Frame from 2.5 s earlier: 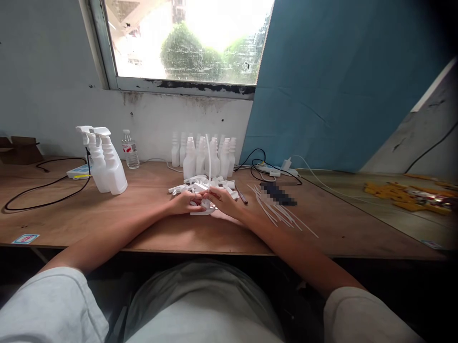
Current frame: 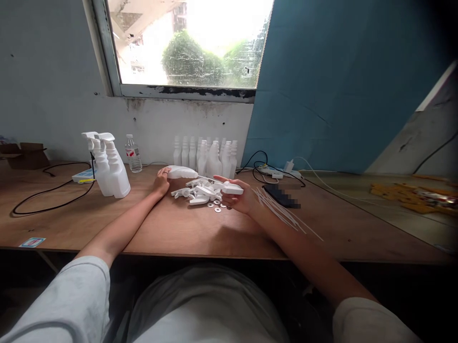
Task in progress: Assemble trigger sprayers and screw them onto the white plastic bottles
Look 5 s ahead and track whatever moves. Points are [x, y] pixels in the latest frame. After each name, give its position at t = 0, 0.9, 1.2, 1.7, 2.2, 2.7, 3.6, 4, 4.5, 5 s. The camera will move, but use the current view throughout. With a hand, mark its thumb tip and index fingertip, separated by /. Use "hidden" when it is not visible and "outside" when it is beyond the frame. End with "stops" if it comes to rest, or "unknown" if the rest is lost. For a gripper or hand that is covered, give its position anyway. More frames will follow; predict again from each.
white trigger sprayer: [232, 190] [243, 167] [245, 166] [249, 165] [250, 164] [253, 154] [229, 146] stops
white plastic bottle: [181, 172] [203, 173] [208, 175] [211, 179] [211, 181] [221, 187] [216, 195] stops
left hand: [167, 178]/[172, 169] [189, 177]/[190, 168] [190, 180]/[192, 169] [195, 181]/[197, 172] [196, 180]/[197, 172] [208, 191]/[206, 185] [234, 146]/[221, 141] [237, 150]/[230, 144] [224, 151]/[224, 144] [228, 146]/[223, 148]
right hand: [229, 181]/[214, 179] [249, 164]/[240, 169] [254, 159]/[234, 168] [262, 159]/[237, 170] [266, 157]/[239, 167] [249, 162]/[247, 162] [219, 159]/[223, 156] [221, 160]/[222, 159] [231, 156]/[222, 160] [228, 159]/[223, 160]

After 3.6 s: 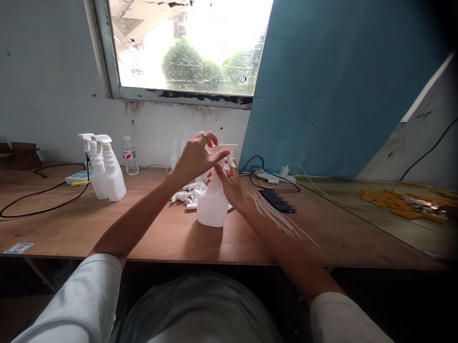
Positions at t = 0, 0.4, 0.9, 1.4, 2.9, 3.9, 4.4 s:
left hand: [232, 151]/[219, 145] [234, 155]/[228, 149] [222, 156]/[222, 149] [225, 151]/[221, 153] [227, 152]/[222, 153] [227, 154]/[221, 155] [227, 154]/[218, 155]
right hand: [217, 163]/[220, 161] [219, 165]/[220, 164] [229, 161]/[219, 165] [226, 164]/[220, 164] [223, 162]/[220, 163] [216, 167]/[218, 168] [219, 165]/[223, 171]

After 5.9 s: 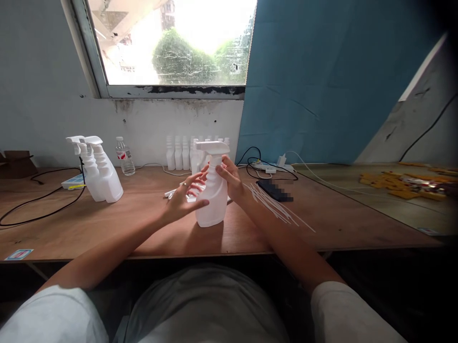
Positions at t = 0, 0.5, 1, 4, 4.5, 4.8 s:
white trigger sprayer: [213, 148] [135, 143] [106, 141] hidden [109, 139] [109, 139]
white plastic bottle: [212, 198] [147, 184] [122, 179] hidden [125, 173] [125, 173]
left hand: [210, 202]/[205, 175] [143, 194]/[136, 185] [120, 185]/[110, 178] unknown
right hand: [217, 167]/[215, 167] [198, 196]/[195, 179] [229, 212]/[225, 203] unknown

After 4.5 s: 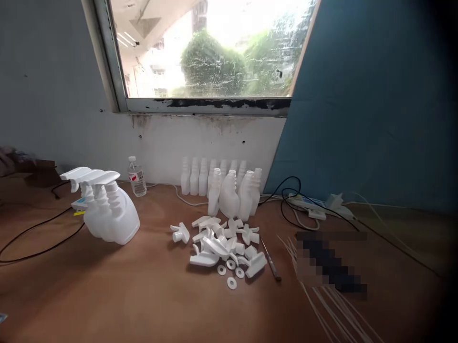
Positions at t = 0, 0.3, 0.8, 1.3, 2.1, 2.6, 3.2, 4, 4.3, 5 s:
white trigger sprayer: [180, 232] [180, 232] [183, 233] [180, 237] [222, 300] [219, 297] [215, 301] [216, 301] [221, 301] [219, 287]
small white washer: [232, 283] [232, 283] [232, 279] [234, 281] [225, 297] hidden hidden hidden hidden hidden

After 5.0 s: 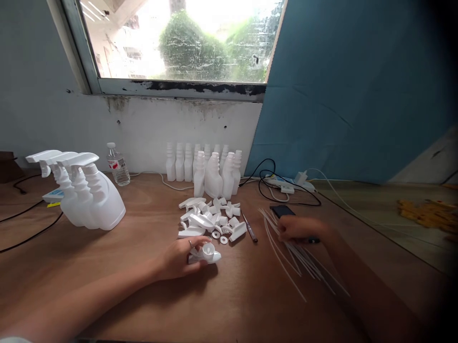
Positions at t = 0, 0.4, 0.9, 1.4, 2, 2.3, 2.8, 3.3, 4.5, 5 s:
white trigger sprayer: [206, 254] [216, 254] [216, 254] [216, 254] [216, 253] [217, 253] [214, 253] [214, 253] [213, 250] [231, 262]
white plastic bottle: [199, 176] [199, 176] [199, 176] [199, 176] [199, 176] [199, 176] [199, 176] [199, 176] [195, 176] [179, 186]
thin white dip tube: [281, 235] [252, 196] [255, 216] [257, 225] [247, 222] [243, 205] [233, 228] [235, 206] [230, 193] [208, 207]
left hand: [202, 264]/[209, 242] [213, 264]/[219, 244] [214, 267]/[220, 246] [214, 266]/[221, 246] [214, 266]/[221, 245] [215, 265]/[217, 254] [214, 264]/[220, 252] [214, 263]/[218, 252] [193, 187]/[190, 183] [169, 194]/[170, 185]
right hand: [282, 239]/[290, 240] [251, 205]/[250, 212] [243, 223]/[234, 231] [244, 229]/[231, 239] [234, 231]/[226, 237] [219, 242]/[221, 248] [217, 246]/[225, 253] [216, 243]/[220, 247] [218, 255]/[219, 244] [226, 246]/[216, 224]

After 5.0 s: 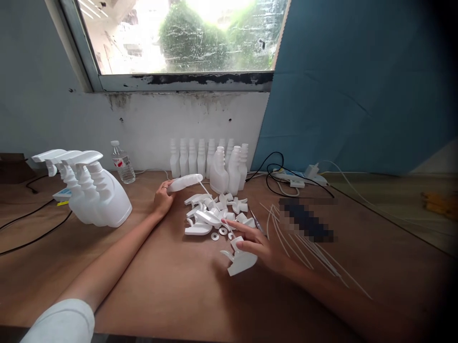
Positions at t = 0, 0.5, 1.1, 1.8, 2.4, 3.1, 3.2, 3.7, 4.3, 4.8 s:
white trigger sprayer: [240, 259] [241, 258] [248, 227] [255, 225] [288, 160] [264, 158] [258, 166] [237, 184] [241, 191] [241, 192]
white plastic bottle: [183, 182] [179, 183] [183, 181] [211, 184] [225, 188] [242, 223] [240, 231] [235, 240] [228, 244] [228, 245]
thin white dip tube: [214, 203] [212, 204] [221, 193] hidden hidden hidden hidden hidden hidden hidden
left hand: [173, 191]/[175, 182] [165, 192]/[168, 182] [171, 186]/[172, 178] [195, 189]/[203, 183] [208, 201]/[205, 187] [228, 244]/[226, 222] [227, 252]/[229, 227] [222, 201]/[229, 172] [233, 186]/[232, 186] [232, 188]/[228, 191]
right hand: [235, 243]/[223, 221] [236, 242]/[223, 222] [247, 213]/[246, 208] [250, 208]/[246, 209] [301, 157]/[267, 168] [260, 176]/[252, 173] [255, 185]/[246, 181] [238, 206]/[228, 202] [235, 211]/[226, 205] [227, 211]/[224, 213]

